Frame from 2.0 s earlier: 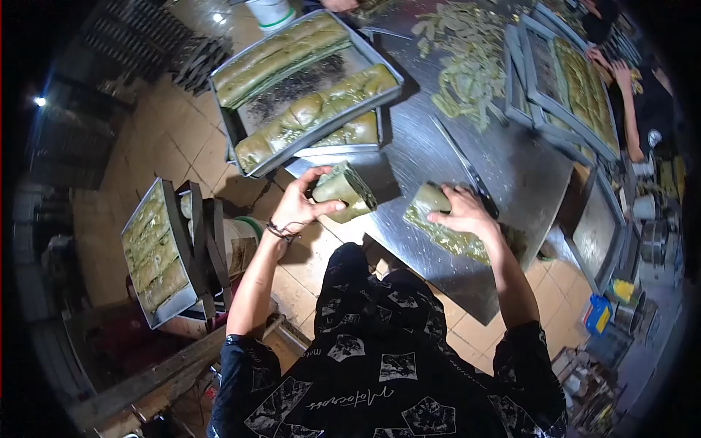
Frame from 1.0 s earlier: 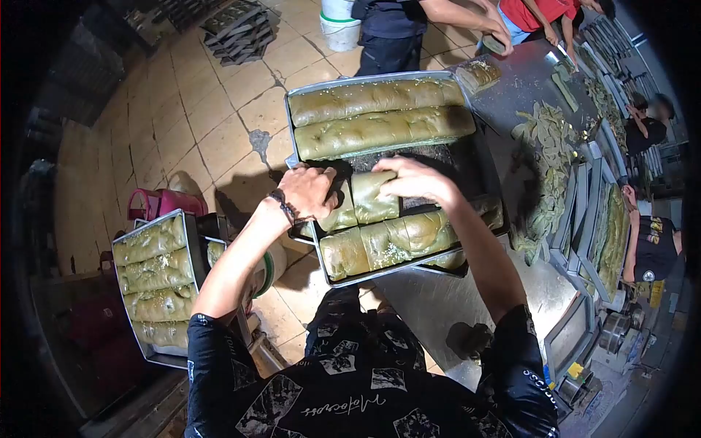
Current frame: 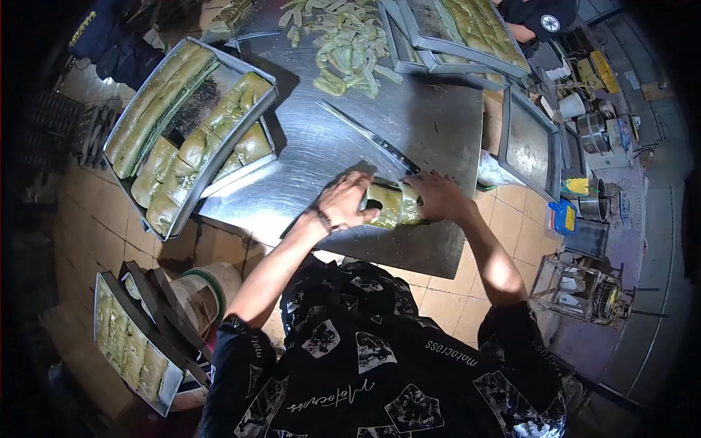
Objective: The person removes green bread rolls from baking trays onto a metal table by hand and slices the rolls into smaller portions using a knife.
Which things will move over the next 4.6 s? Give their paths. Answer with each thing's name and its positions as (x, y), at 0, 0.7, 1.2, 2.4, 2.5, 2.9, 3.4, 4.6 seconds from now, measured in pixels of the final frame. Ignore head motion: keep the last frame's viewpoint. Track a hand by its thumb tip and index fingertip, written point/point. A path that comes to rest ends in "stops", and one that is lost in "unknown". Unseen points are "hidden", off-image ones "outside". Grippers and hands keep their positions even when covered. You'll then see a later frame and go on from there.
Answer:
short green bread piece: (383, 205) (251, 147) (201, 132) (183, 122) stops
short green bread piece: (414, 204) (385, 205) (212, 81) (205, 96) stops
short green bread piece: (432, 204) (432, 204) (432, 204) (440, 197) (436, 207) (405, 213) (219, 63) (226, 73)
left hand: (375, 213)/(366, 178) (249, 170)/(217, 134) (182, 128)/(180, 118) (322, 170)/(318, 122) (333, 179)/(333, 130) (281, 182)/(277, 140) (199, 124)/(193, 102) (138, 143)/(125, 128)
right hand: (418, 210)/(408, 179) (383, 212)/(375, 179) (192, 78)/(186, 69) (452, 210)/(444, 179) (447, 214)/(445, 181) (407, 221)/(397, 184) (220, 62)/(207, 46) (203, 67)/(192, 52)

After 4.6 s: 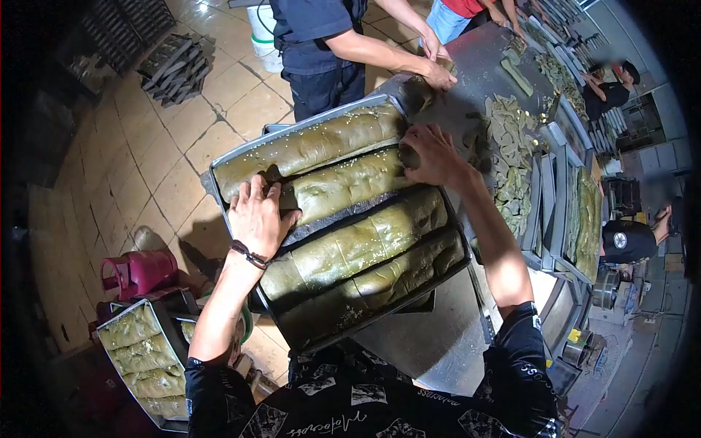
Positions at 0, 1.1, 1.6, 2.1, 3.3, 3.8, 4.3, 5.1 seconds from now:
long green bread roll: (343, 185) (452, 360) stops
long black-handled knife: (481, 307) (481, 307) (484, 302) (489, 380) (468, 384) (473, 373) (471, 374) (456, 391)
left hand: (291, 215)/(275, 178) (443, 374)/(437, 346) (452, 348)/(456, 342) (497, 361)/(496, 350) (494, 360)/(491, 352) stops
right hand: (409, 173)/(402, 137) (487, 376)/(490, 358) (495, 333)/(500, 320) (477, 405)/(489, 397) (452, 415)/(470, 406) (452, 409)/(470, 399) (452, 409)/(469, 398) (441, 427)/(453, 419)

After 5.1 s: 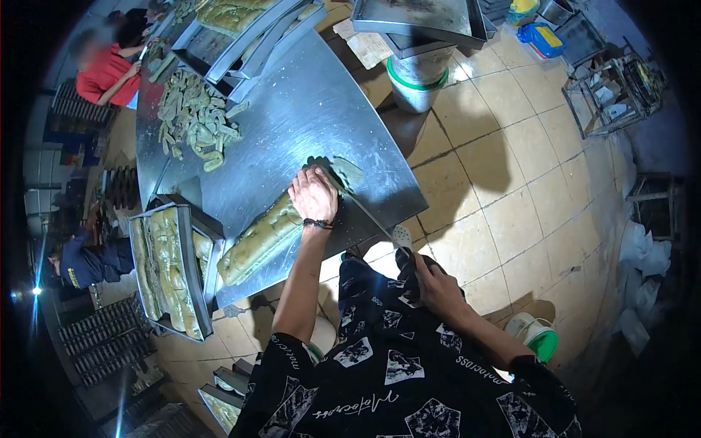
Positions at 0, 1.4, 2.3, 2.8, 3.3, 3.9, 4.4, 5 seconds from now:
long green bread roll: (274, 228) (253, 209) (296, 227) (294, 231) stops
long black-handled knife: (375, 222) (277, 153) (355, 172) (374, 210) (364, 202) (356, 191) (358, 193) (376, 216)
left hand: (318, 170)/(314, 170) (284, 250)/(247, 259) (240, 265)/(232, 274) (334, 174)/(328, 175) (337, 177)/(330, 180) stops
right hand: (416, 273)/(415, 248) (304, 179)/(307, 175) (349, 196)/(360, 191) (392, 251)/(395, 219) (396, 260)/(399, 227) (392, 250)/(391, 221) (390, 245)/(388, 216) (403, 258)/(402, 231)

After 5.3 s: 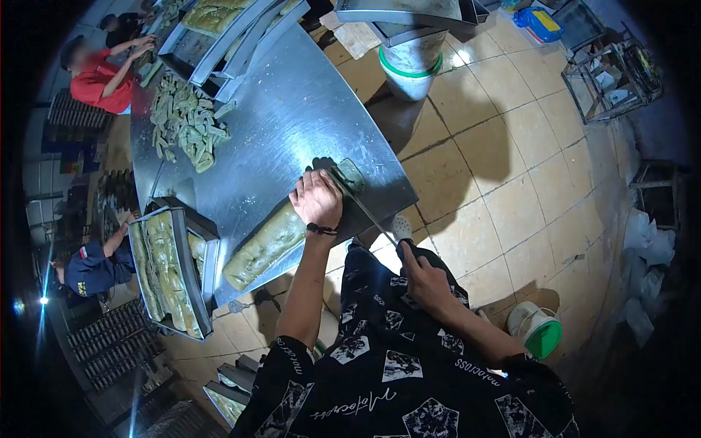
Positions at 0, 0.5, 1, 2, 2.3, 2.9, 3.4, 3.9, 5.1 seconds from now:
long green bread roll: (278, 232) (272, 240) (265, 238) (262, 245) (262, 245) (264, 244) (264, 242) (266, 243) (265, 253)
long black-handled knife: (373, 221) (367, 216) (297, 154) (283, 206) (285, 203) (322, 221) (292, 207) (325, 222) (306, 244)
left hand: (322, 173)/(317, 174) (306, 175)/(305, 179) (291, 230)/(259, 211) (263, 201)/(265, 206) (263, 200)/(265, 205) (265, 199)/(268, 202) (268, 201)/(270, 202) (268, 199)/(270, 201) (262, 231)/(256, 234)
right hand: (406, 269)/(403, 239) (409, 266)/(407, 241) (328, 178)/(331, 157) (324, 237)/(316, 215) (329, 238)/(318, 216) (350, 248)/(341, 228) (337, 235)/(320, 215) (367, 256)/(354, 232) (356, 286)/(343, 268)

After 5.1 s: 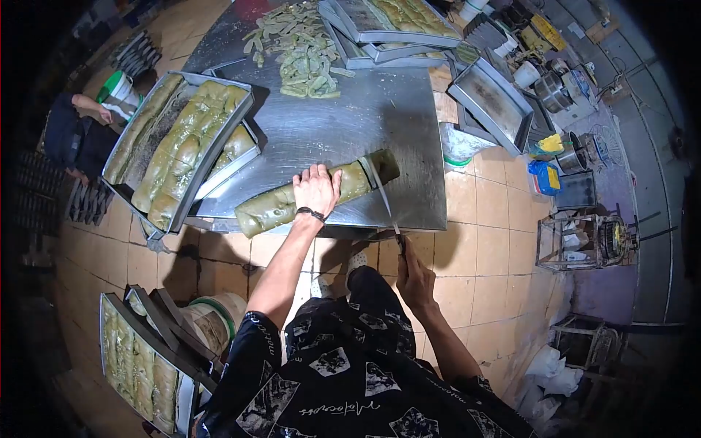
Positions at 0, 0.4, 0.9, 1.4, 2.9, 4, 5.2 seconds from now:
long black-handled knife: (386, 204) (365, 189) (348, 187) (348, 187) (350, 207) (361, 219) (315, 205)
left hand: (338, 173)/(321, 173) (333, 167)/(326, 172) (332, 168)/(325, 174) (335, 167)/(327, 174) (333, 170)/(326, 175) (318, 171)/(309, 165) (298, 178)/(292, 182)
right hand: (401, 258)/(407, 236) (379, 242)/(386, 220) (363, 237)/(368, 213) (363, 238)/(367, 215) (366, 240)/(367, 223) (383, 271)/(385, 252) (332, 252)/(336, 227)

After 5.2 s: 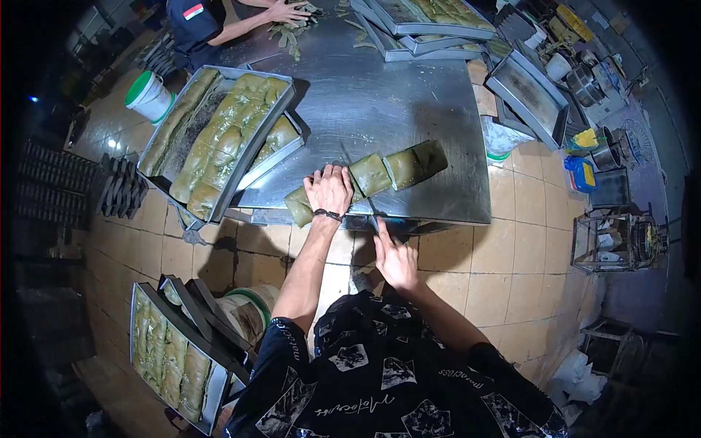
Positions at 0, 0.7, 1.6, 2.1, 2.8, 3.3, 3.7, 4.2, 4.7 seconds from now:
long black-handled knife: (363, 195) (369, 209) (373, 217) (377, 198) (340, 190) (336, 189) (337, 189) (361, 224) (361, 225)
left hand: (344, 169)/(338, 172) (346, 172)/(341, 175) (340, 167)/(334, 172) (309, 193)/(290, 191) (324, 173)/(318, 174) (323, 174)/(318, 176) (324, 174)/(320, 177) (323, 172)/(319, 177) (315, 173)/(311, 176)
right hand: (378, 243)/(383, 218) (387, 254)/(388, 232) (394, 279)/(396, 260) (394, 251)/(400, 226) (364, 241)/(367, 216) (355, 234)/(359, 206) (357, 232)/(360, 205) (381, 265)/(382, 244) (387, 276)/(386, 254)

